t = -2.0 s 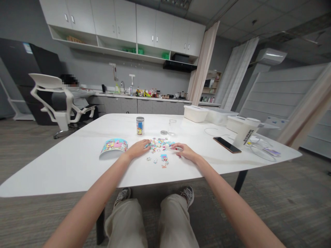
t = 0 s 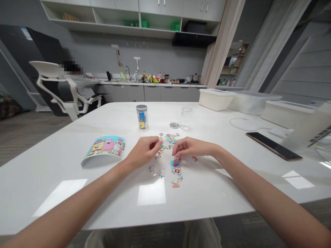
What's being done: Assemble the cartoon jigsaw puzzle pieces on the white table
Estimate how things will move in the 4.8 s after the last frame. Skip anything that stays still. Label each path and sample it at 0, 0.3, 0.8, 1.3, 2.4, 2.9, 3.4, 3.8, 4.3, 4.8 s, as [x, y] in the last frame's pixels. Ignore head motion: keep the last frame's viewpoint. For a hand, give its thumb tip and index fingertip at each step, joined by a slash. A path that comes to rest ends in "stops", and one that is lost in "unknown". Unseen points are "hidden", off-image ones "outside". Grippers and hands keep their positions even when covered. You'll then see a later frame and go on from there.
left hand: [163, 142]/[154, 152] [173, 190]/[164, 195] [169, 193]/[175, 189] [169, 192]/[171, 185] stops
right hand: [175, 157]/[174, 157] [178, 156]/[172, 159] [177, 164]/[173, 164] [176, 165]/[171, 165] [176, 168]/[170, 166] [175, 167]/[171, 167] [176, 164]/[171, 166] [174, 165]/[168, 163] [176, 169]/[173, 169] [178, 171]/[175, 171]

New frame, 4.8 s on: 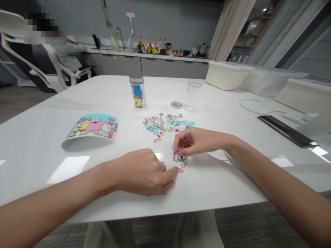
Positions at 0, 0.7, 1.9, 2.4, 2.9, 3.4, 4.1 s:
left hand: [169, 180]/[172, 173] [170, 177]/[172, 173] [172, 172]/[172, 168] [172, 165]/[170, 162] [172, 162]/[169, 162] [173, 161]/[172, 163] [174, 163]/[173, 165]
right hand: [180, 157]/[176, 156] [180, 160]/[178, 158] [184, 167]/[183, 158] [183, 164]/[183, 157] [181, 153]/[183, 152] [182, 157]/[181, 154] [184, 160]/[182, 153]

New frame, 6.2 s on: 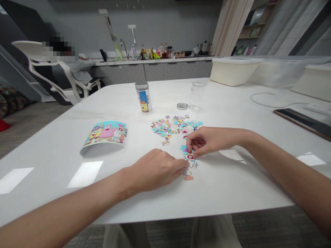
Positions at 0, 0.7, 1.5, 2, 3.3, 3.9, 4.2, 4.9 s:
orange-edged puzzle piece: [189, 177] [189, 177] [189, 177] [189, 177] [191, 170] stops
left hand: [182, 168]/[182, 169] [183, 165]/[186, 168] [183, 164]/[184, 169] [183, 163]/[183, 167] [188, 171]/[187, 171] [188, 171]/[186, 176] [189, 172]/[187, 172] [185, 168]/[183, 169]
right hand: [192, 159]/[191, 155] [193, 159]/[191, 154] [192, 160]/[191, 154] [192, 160]/[191, 155] [192, 159]/[191, 155] [192, 159]/[191, 155] [192, 143]/[194, 143] [214, 136]/[216, 137]

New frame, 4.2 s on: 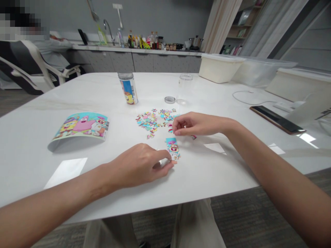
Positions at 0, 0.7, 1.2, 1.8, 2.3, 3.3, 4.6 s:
pink patterned puzzle piece: [194, 137] [194, 137] [191, 139] [188, 151] [183, 154] stops
right hand: [176, 137]/[178, 137] [197, 130]/[199, 130] [193, 145]/[193, 140] [190, 152]/[192, 148] [185, 155]/[182, 155] [183, 154]/[181, 154] [182, 160]/[178, 157]

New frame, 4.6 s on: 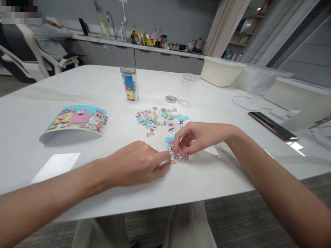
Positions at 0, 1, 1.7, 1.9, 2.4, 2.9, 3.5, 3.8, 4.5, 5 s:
pink patterned puzzle piece: [182, 155] [181, 158] [179, 159] [179, 159] [192, 145] stops
left hand: [166, 163]/[164, 164] [165, 165]/[165, 166] [164, 166]/[165, 166] [164, 166]/[163, 168] [155, 164]/[149, 170] [154, 167]/[148, 174] stops
right hand: [182, 161]/[177, 157] [182, 157]/[178, 158] [181, 159]/[178, 159] [181, 158]/[179, 158] [190, 145]/[188, 143] [184, 141]/[187, 141] stops

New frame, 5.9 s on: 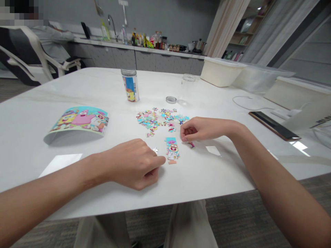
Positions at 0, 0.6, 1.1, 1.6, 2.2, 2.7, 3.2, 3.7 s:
left hand: [155, 167]/[148, 173] [166, 163]/[165, 164] [166, 162]/[166, 166] [168, 162]/[168, 166] [167, 162]/[168, 165] [166, 163]/[168, 166] [165, 163]/[167, 166] [166, 165]/[171, 168]
right hand: [183, 142]/[187, 143] [177, 145]/[175, 146] [176, 159]/[169, 151] [176, 160]/[170, 152] stops

